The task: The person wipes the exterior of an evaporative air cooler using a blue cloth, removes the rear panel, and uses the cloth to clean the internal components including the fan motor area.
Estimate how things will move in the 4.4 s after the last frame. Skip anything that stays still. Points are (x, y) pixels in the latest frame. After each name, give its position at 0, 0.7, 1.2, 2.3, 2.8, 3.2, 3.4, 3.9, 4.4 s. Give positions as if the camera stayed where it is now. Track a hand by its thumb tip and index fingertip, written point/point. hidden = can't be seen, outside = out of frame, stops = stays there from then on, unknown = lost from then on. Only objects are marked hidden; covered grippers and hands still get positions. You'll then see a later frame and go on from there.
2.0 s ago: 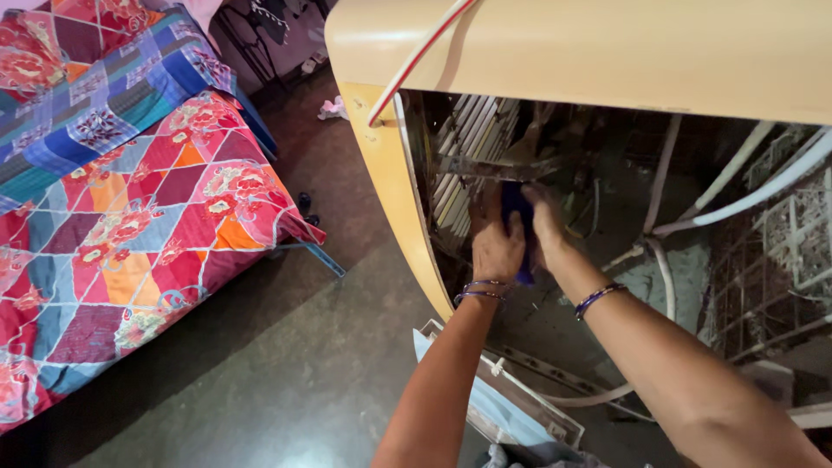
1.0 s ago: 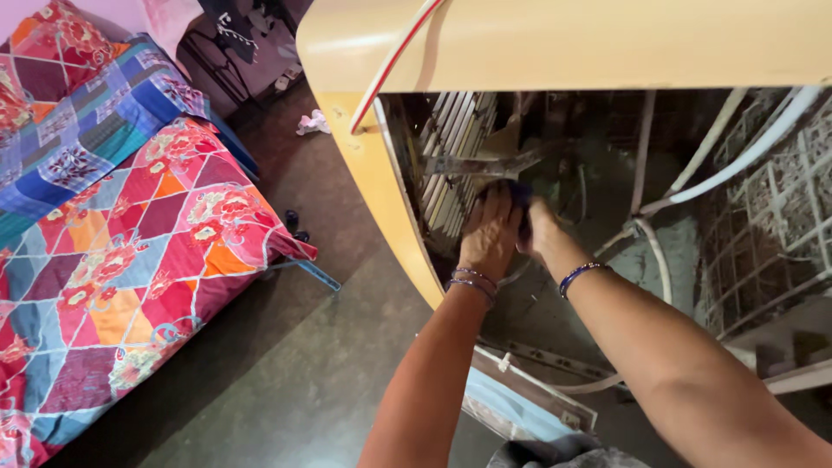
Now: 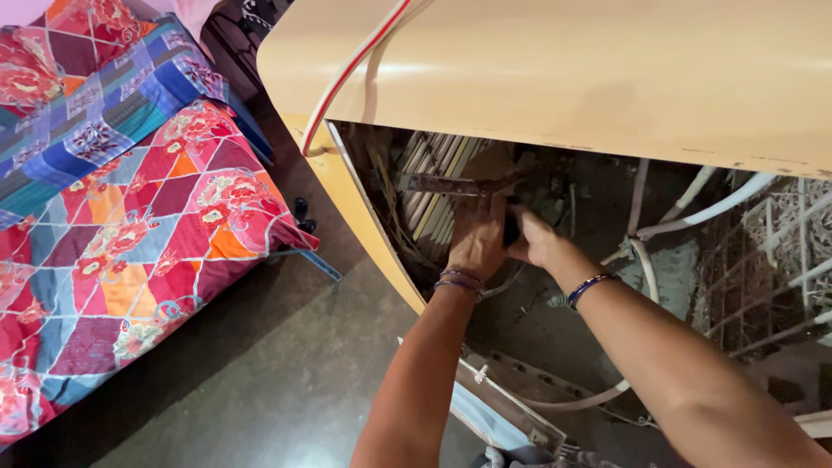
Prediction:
blue cloth: (511, 226) (486, 196) (496, 177) (475, 200) (475, 207) (470, 211) (479, 224) (460, 207) (477, 148)
left hand: (502, 226)/(501, 186) (470, 211)/(458, 185) (474, 213)/(468, 192) (468, 216)/(467, 200) (464, 223)/(465, 205) (478, 218)/(451, 204) (467, 237)/(462, 213) (445, 206)/(444, 186) (466, 167)/(478, 167)
right hand: (507, 205)/(489, 212) (479, 200)/(483, 185) (486, 203)/(486, 192) (481, 205)/(480, 185) (484, 211)/(482, 195) (490, 200)/(483, 201) (494, 192)/(492, 199) (476, 183)/(475, 192) (484, 185)/(486, 193)

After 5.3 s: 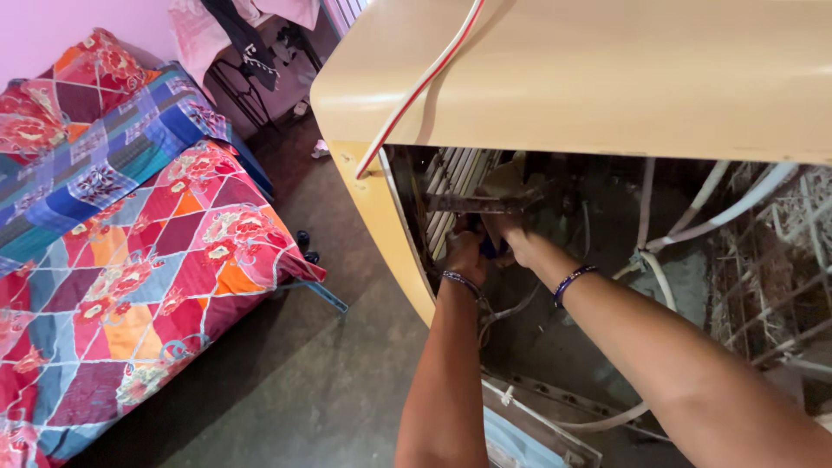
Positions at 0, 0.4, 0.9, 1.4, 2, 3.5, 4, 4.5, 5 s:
blue cloth: (489, 243) (498, 242) (526, 235) (516, 211) hidden hidden hidden (509, 194) (501, 196)
beige fan blades: (502, 189) (507, 186) (502, 186) (507, 190) (498, 209) (498, 227) stops
left hand: (477, 233)/(476, 212) (483, 245)/(485, 243) (502, 227)/(457, 204) (497, 204)/(485, 188) (490, 228)/(484, 220) (483, 243)/(481, 226) (484, 245)/(480, 227) (487, 244)/(482, 228) (489, 259)/(483, 249)
right hand: (481, 206)/(483, 220) (516, 222)/(499, 241) (523, 220)/(520, 218) (513, 224)/(512, 211) (495, 208)/(499, 213) (500, 204)/(512, 179) (502, 205)/(515, 179) (512, 200)/(508, 180) (491, 211)/(503, 181)

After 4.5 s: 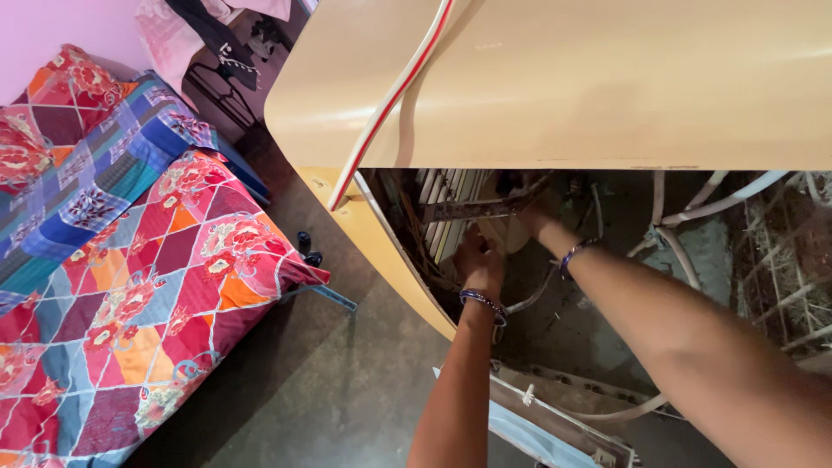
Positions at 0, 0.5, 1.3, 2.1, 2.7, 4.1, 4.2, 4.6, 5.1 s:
blue cloth: (508, 183) (499, 187) (533, 289) (524, 251) (500, 197) (511, 215) stops
beige fan blades: (501, 224) (497, 223) (499, 192) (503, 188) (503, 220) (499, 215) (495, 214) (495, 218) (491, 220)
left hand: (490, 240)/(483, 223) (494, 255)/(487, 244) (498, 244)/(487, 235) (486, 220)/(487, 221) (486, 229)/(485, 230) stops
right hand: (511, 190)/(506, 169) (491, 204)/(501, 171) (524, 216)/(517, 225) (524, 239)/(526, 225) (500, 211)/(506, 201) (503, 185)/(506, 174) (500, 198)/(501, 185) (505, 191)/(505, 172) (496, 202)/(497, 182)

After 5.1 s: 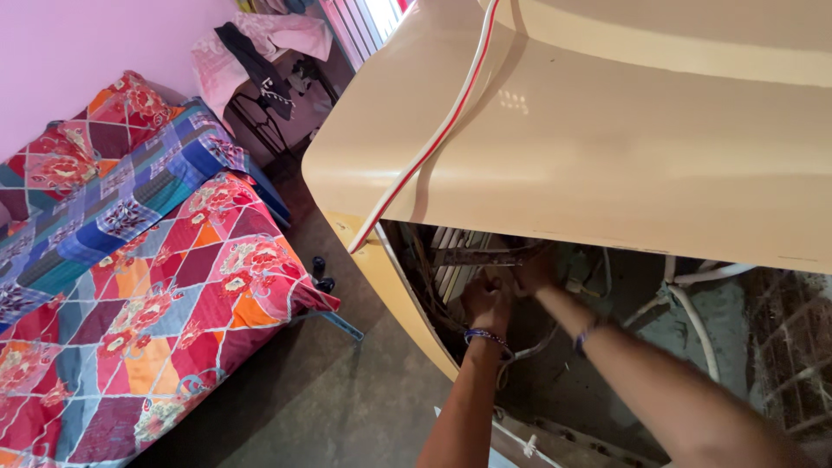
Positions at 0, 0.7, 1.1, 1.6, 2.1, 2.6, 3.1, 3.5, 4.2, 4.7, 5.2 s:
blue cloth: (525, 266) (529, 267) (504, 239) (497, 238) (493, 255) (521, 283) (534, 299) (541, 308) (498, 266) hidden hidden
beige fan blades: (504, 266) (512, 266) (506, 269) (502, 268) (501, 267) (500, 266) (525, 249) (513, 240) (521, 233) (501, 268) (498, 270)
left hand: (498, 278)/(494, 277) (498, 279)/(496, 275) (497, 281)/(496, 272) (496, 282)/(495, 272) (495, 285)/(498, 282) (495, 297)/(495, 289) (511, 309)/(493, 268) (483, 273)/(482, 268) (487, 268)/(490, 274) (484, 289)/(485, 261) (487, 282)/(487, 263)
right hand: (510, 249)/(513, 230) (516, 228)/(520, 207) (506, 255)/(512, 232) (508, 272)/(499, 248) (506, 276)/(499, 258) (521, 289)/(528, 282) (542, 300)/(537, 273) (543, 297)/(542, 282) (511, 279)/(498, 258) (509, 274)/(512, 253) (511, 271)/(509, 252)

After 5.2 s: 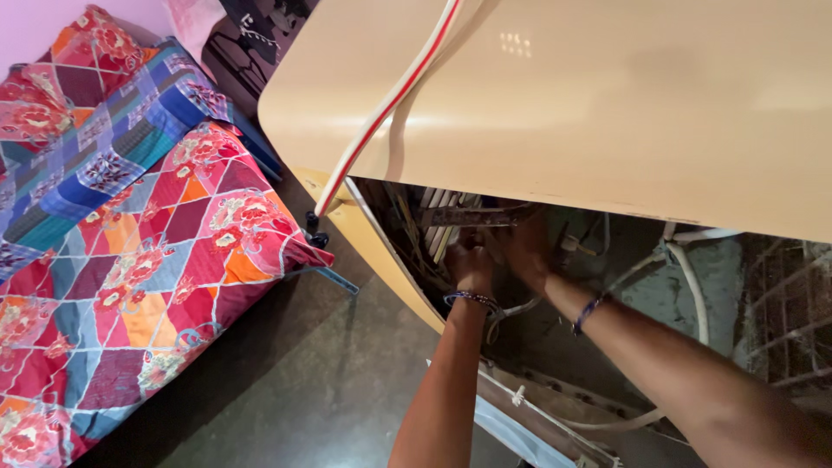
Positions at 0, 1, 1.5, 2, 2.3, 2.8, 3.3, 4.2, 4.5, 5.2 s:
blue cloth: hidden hidden hidden (515, 253) (500, 241) (519, 264) hidden hidden hidden hidden
beige fan blades: (490, 231) (494, 237) (490, 233) (503, 209) (520, 212) (533, 223) (537, 225) (523, 225) (540, 220) (553, 238)
left hand: (478, 243)/(478, 224) (479, 240)/(481, 232) (477, 253)/(481, 231) (509, 245)/(486, 217) (506, 273)/(507, 237) (510, 267)/(511, 241) (508, 234)/(512, 201) (526, 193)/(519, 188) (542, 227)/(536, 216) (545, 192)/(536, 176)
right hand: (503, 232)/(502, 212) (524, 203)/(521, 187) (517, 191)/(523, 175) (519, 229)/(514, 224) (537, 217)/(511, 234) (529, 246)/(520, 248) (521, 247)/(509, 240) (510, 258)/(505, 250) (519, 249)/(517, 239) (520, 262)/(517, 246)

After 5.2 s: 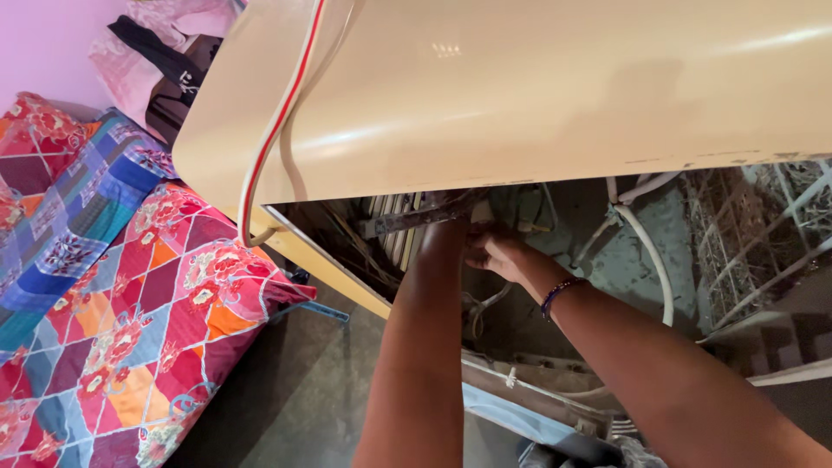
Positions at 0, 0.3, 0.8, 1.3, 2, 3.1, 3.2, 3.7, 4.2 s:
blue cloth: hidden hidden (431, 227) (428, 244) (405, 243) (439, 266) (440, 267) (456, 233) (452, 227)
beige fan blades: (481, 213) (491, 210) (489, 206) (490, 208) (487, 210) (453, 222) (433, 215) (433, 215) (455, 177)
left hand: (476, 174)/(465, 162) (481, 200)/(473, 185) (475, 241)/(470, 219) (476, 247)/(477, 224) (462, 234)/(459, 206) (429, 261)/(423, 250) (430, 263)/(426, 258) (461, 247)/(441, 225) (442, 236)/(440, 227)
right hand: (469, 243)/(463, 230) (469, 247)/(466, 233) (479, 238)/(472, 229) (485, 225)/(473, 232) (477, 223)/(464, 228) (461, 237)/(456, 233) (462, 229)/(457, 227) (452, 221)/(447, 230) (457, 224)/(455, 196)

